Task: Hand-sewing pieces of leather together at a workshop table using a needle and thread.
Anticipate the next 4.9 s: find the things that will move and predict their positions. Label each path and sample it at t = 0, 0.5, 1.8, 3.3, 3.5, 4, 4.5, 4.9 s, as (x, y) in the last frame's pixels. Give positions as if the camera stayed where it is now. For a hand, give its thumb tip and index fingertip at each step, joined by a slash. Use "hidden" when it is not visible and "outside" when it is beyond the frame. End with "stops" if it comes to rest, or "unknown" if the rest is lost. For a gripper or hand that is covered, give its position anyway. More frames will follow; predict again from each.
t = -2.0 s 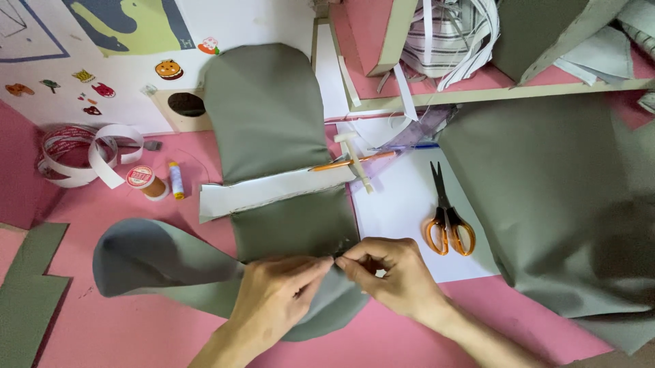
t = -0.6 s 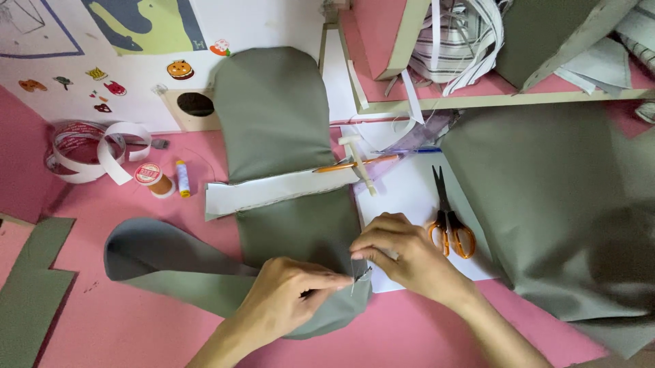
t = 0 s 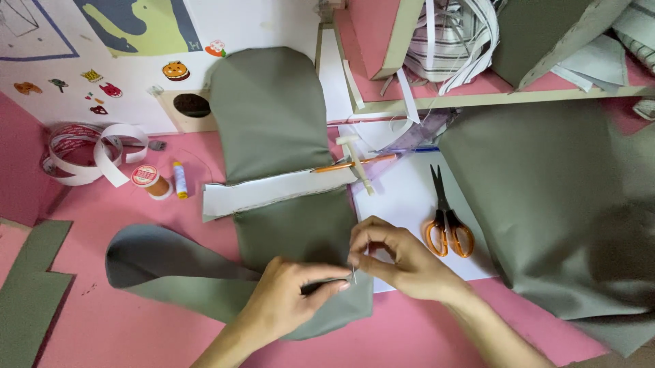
long grey-green leather strip folded into a loop: (223, 296) (220, 305) (225, 302) (223, 302) (222, 297) (219, 289) (216, 286) (212, 283)
sewing needle with white thread: (354, 273) (371, 238) (381, 215) (420, 192) (361, 270) (396, 211) (474, 188) (348, 246)
left hand: (345, 283)/(351, 276) (345, 307)/(349, 301) (348, 307)/(349, 300) (349, 299)/(351, 300) (346, 284)/(347, 279) (329, 263)/(331, 262) (329, 261)/(332, 254) (320, 256)/(325, 247)
right hand: (352, 260)/(355, 263) (371, 231)/(373, 242) (382, 213)/(384, 222) (407, 197)/(413, 200) (360, 281)/(359, 278) (390, 213)/(371, 196) (469, 193)/(462, 189) (353, 261)/(350, 261)

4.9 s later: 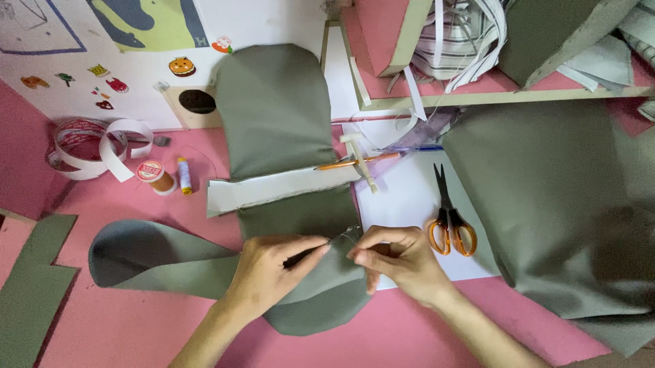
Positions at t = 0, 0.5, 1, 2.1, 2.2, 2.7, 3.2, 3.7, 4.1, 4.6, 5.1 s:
sewing needle with white thread: (351, 242) (346, 248) (348, 245) (339, 253) (339, 253) (338, 253) (337, 252) (337, 251) (337, 251) (340, 255) (338, 249)
left hand: (323, 252)/(328, 243) (320, 248)/(325, 241) (322, 252)/(329, 245) (326, 259)/(329, 254) (324, 258)/(329, 256) (324, 257)/(330, 254) (324, 261)/(331, 255) (324, 258)/(329, 253) (323, 257)/(329, 255) (324, 261)/(332, 260) (321, 253)/(328, 244)
right hand: (356, 257)/(353, 258) (362, 248)/(351, 245) (355, 250)/(356, 251) (347, 257)/(344, 258) (347, 258)/(342, 259) (348, 259)/(337, 255) (347, 259)/(338, 255) (348, 258)/(336, 254) (348, 259)/(336, 254) (347, 260)/(340, 261) (344, 262)/(341, 251)

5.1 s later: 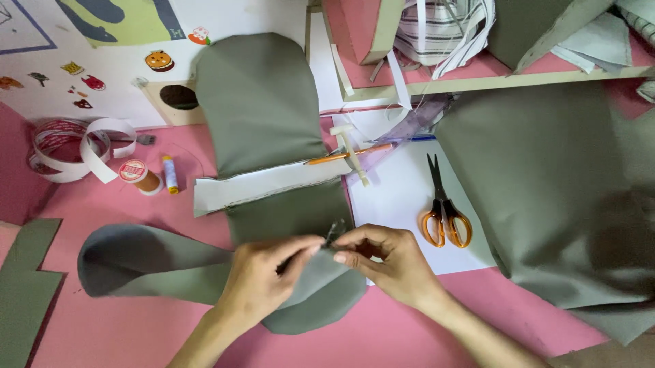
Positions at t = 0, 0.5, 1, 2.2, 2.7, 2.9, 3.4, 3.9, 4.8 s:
long grey-green leather strip folded into a loop: (210, 283) (210, 288) (206, 284) (213, 282) (216, 287) (217, 293) (219, 293) (215, 290) (212, 282)
sewing needle with white thread: (331, 245) (327, 243) (345, 250) (347, 272) (351, 244) (395, 197) (418, 185) (376, 241) (405, 214)
left hand: (313, 250)/(320, 240) (314, 254)/(327, 247) (307, 248)/(319, 244) (304, 273)/(339, 268) (334, 265)/(340, 266) (339, 284)/(345, 282) (341, 290)/(347, 287) (332, 268)/(339, 269) (327, 258)/(328, 254)
right hand: (337, 258)/(334, 247) (335, 256)/(333, 258) (348, 262)/(355, 264) (361, 238)/(352, 238) (359, 230)/(357, 236) (406, 187)/(401, 194) (420, 177)/(418, 185) (367, 253)/(357, 244) (407, 217)/(396, 188)

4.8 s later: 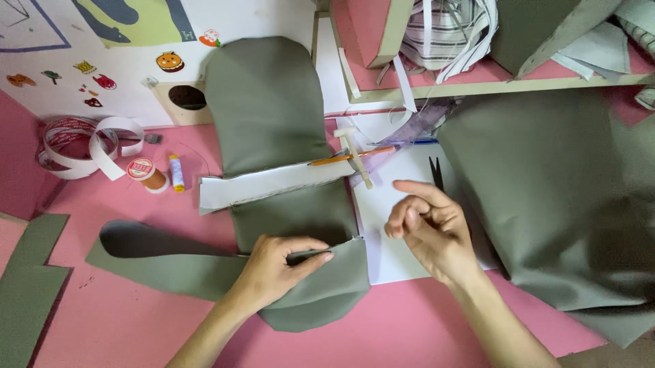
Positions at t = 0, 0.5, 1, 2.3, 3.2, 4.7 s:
long grey-green leather strip folded into a loop: (215, 277) (209, 277) (209, 278) (215, 276) (213, 281) (230, 280)
sewing needle with white thread: (406, 213) (340, 241) (333, 246) (334, 249) (326, 234) (354, 269)
left hand: (328, 255)/(329, 252) (321, 248)/(324, 247) (317, 247)/(324, 240) (311, 252)/(326, 254) (317, 247)/(324, 241) (332, 291)/(347, 270)
right hand: (408, 216)/(397, 187) (345, 254)/(345, 253) (341, 259)/(337, 255) (337, 256)/(336, 260) (344, 264)/(333, 241) (360, 249)/(354, 242)

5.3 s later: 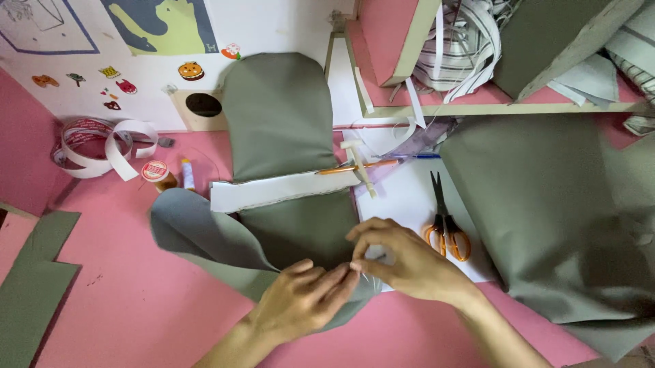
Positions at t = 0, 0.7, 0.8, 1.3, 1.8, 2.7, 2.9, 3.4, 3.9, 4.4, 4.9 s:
long grey-green leather strip folded into a loop: (246, 282) (248, 288) (250, 288) (250, 288) (237, 278) (232, 274) (235, 271) (222, 272) stops
sewing needle with white thread: (363, 273) (394, 198) (394, 193) (376, 184) (371, 214) (396, 210) (399, 202) (343, 244) (330, 246) stops
left hand: (344, 284)/(357, 275) (358, 287)/(361, 287) (359, 289)/(362, 288) (358, 294)/(360, 291) (347, 272)/(347, 268) (332, 254)/(334, 250) (338, 272)/(339, 271) (321, 252)/(323, 248) (317, 247)/(318, 242) (317, 249)/(321, 245) (314, 250)/(325, 250)
right hand: (353, 266)/(356, 268) (393, 195)/(397, 204) (391, 190)/(396, 198) (376, 185)/(381, 195) (372, 224)/(368, 219) (398, 214)/(375, 189) (402, 200)/(393, 174) (348, 251)/(346, 251) (337, 257)/(334, 255) (336, 259)/(332, 255) (333, 254)/(330, 252)

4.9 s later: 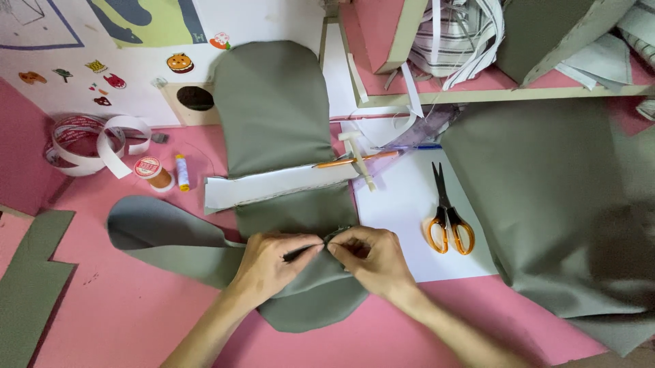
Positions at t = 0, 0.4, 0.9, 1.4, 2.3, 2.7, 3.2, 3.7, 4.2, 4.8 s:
sewing needle with white thread: (327, 244) (328, 242) (326, 240) (333, 242) (336, 242) (342, 231) (395, 199) (407, 190) (382, 206) (356, 229)
left hand: (313, 244)/(324, 243) (318, 243)/(320, 240) (316, 243)/(322, 235) (323, 247)/(314, 235) (331, 250)/(326, 229) (328, 252)/(317, 220) (328, 265)/(319, 234) (334, 273)/(326, 239) (345, 274)/(334, 245) (334, 261)/(331, 247)
right hand: (332, 247)/(329, 245) (334, 252)/(336, 259) (333, 267)/(324, 242) (339, 246)/(335, 238) (348, 222)/(344, 214) (347, 222)/(346, 227) (403, 192)/(398, 199) (409, 184)/(406, 190) (383, 201)/(382, 206) (361, 225)/(360, 229)

